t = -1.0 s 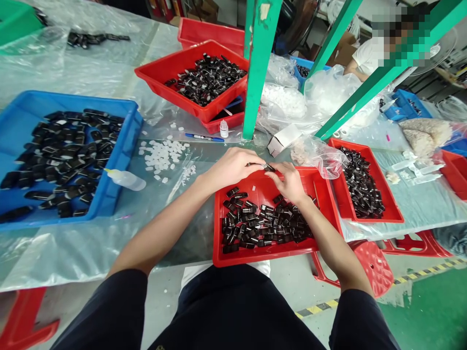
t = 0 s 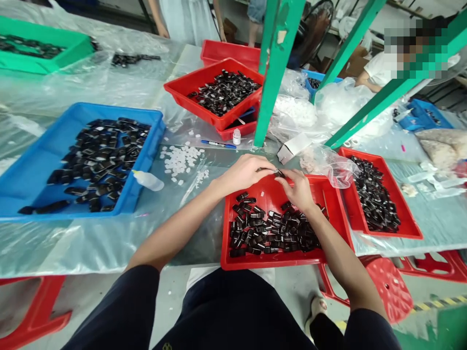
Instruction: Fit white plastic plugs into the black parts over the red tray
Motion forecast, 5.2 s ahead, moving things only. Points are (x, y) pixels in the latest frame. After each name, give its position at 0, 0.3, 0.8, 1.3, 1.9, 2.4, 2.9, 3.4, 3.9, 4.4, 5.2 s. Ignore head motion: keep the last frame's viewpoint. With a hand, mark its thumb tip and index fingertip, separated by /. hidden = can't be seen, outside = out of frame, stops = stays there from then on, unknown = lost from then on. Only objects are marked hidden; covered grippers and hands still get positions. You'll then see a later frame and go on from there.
left hand: (274, 170)/(278, 173) (274, 169)/(277, 172) (275, 174)/(278, 177) (273, 174)/(274, 180) (274, 173)/(278, 177) (274, 180)/(275, 179) (279, 174)/(279, 175) (279, 169)/(284, 168) (280, 169)/(285, 170) (279, 170)/(286, 172) (282, 172)/(285, 154)

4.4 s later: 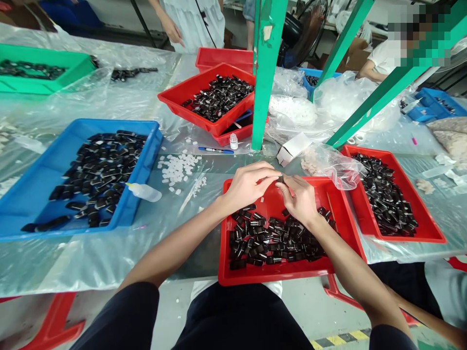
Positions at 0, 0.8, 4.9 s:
black plastic part: (280, 179) (280, 171) (214, 189)
left hand: (275, 175)/(282, 177) (278, 178)/(281, 158) (221, 185)/(227, 186)
right hand: (276, 183)/(272, 177) (279, 179)/(273, 172) (334, 163)/(335, 171)

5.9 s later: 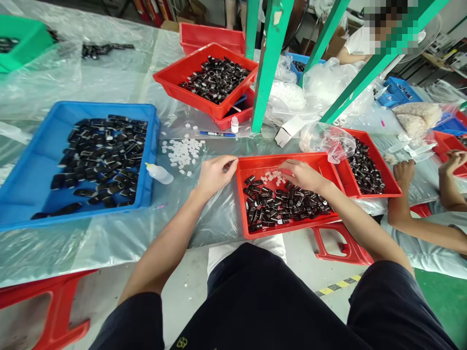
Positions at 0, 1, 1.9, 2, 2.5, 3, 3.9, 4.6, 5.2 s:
black plastic part: (228, 166) (289, 173) (276, 168) (275, 168) (277, 168) (278, 167) (290, 161) stops
left hand: (235, 161)/(238, 163) (277, 182)/(280, 186) (273, 165)/(271, 163) (272, 165)/(271, 163) (276, 168)/(280, 163) (276, 166)/(276, 162) (215, 160)/(215, 159) (226, 161)/(226, 161) (240, 147)/(240, 145)
right hand: (280, 175)/(277, 172) (291, 174)/(291, 175) (276, 172)/(271, 169) (276, 171)/(271, 169) (276, 172)/(271, 170) (279, 170)/(274, 171) (285, 163)/(286, 162) stops

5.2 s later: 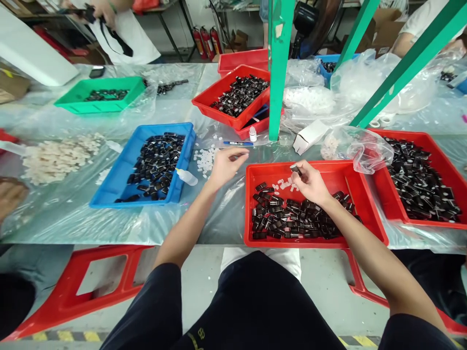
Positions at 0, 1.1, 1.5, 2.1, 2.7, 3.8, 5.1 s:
black plastic part: (296, 170) (292, 168) (291, 168) (295, 171) (295, 171) (310, 174) (296, 162)
left hand: (248, 155)/(250, 153) (287, 173)/(287, 174) (287, 168)/(285, 168) (291, 169)/(287, 172) (291, 171)/(289, 171) (294, 203)/(295, 202) (279, 192)/(278, 196)
right hand: (292, 175)/(294, 174) (289, 171)/(289, 174) (289, 170)/(287, 172) (291, 173)/(289, 176) (292, 174)/(288, 175) (304, 160)/(310, 170) (294, 166)/(296, 172)

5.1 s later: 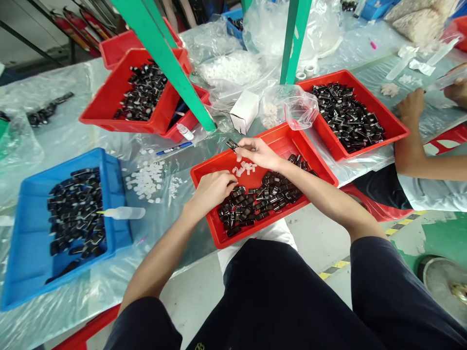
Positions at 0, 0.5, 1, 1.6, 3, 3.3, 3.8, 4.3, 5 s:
black plastic part: (233, 145) (232, 144) (231, 154) (230, 156) (230, 157) (227, 154) (224, 154) (228, 153) (227, 158)
left hand: (234, 182)/(237, 186) (223, 161)/(225, 159) (223, 156)/(223, 152) (222, 153)/(224, 151) (225, 157)/(224, 158) (223, 151)/(225, 150) (225, 156)/(228, 154) (179, 182)/(183, 183) (200, 156)/(202, 159)
right hand: (232, 150)/(238, 155) (232, 150)/(237, 154) (233, 157)/(237, 161) (234, 158)/(238, 162) (233, 160)/(239, 164) (225, 157)/(235, 163) (224, 164)/(230, 165) (226, 161)/(227, 158) (227, 164)/(228, 165)

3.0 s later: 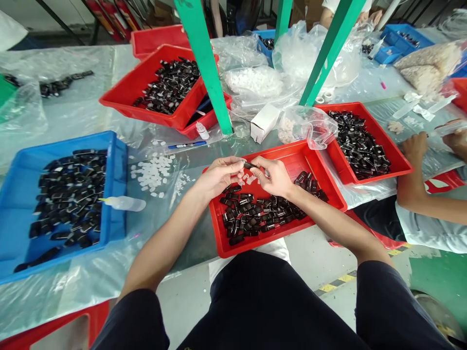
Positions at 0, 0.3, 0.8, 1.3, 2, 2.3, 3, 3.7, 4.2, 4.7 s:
black plastic part: (249, 165) (248, 162) (245, 162) (246, 161) (245, 166) (247, 165) (248, 164) (249, 160) (263, 173) (266, 173)
left hand: (247, 166)/(244, 165) (246, 159)/(245, 158) (247, 164)/(249, 163) (188, 181)/(191, 181) (223, 161)/(222, 163) (245, 160)/(242, 164) (246, 163)/(244, 166) (251, 160)/(248, 158) (252, 173)/(251, 175) (247, 202)/(248, 200)
right hand: (252, 169)/(256, 173) (247, 165)/(253, 172) (243, 171)/(246, 173) (244, 169)/(243, 165) (245, 171)/(243, 172) (247, 169)/(246, 171) (251, 168)/(246, 169) (247, 161)/(249, 169) (249, 163)/(257, 171) (256, 169)/(254, 167)

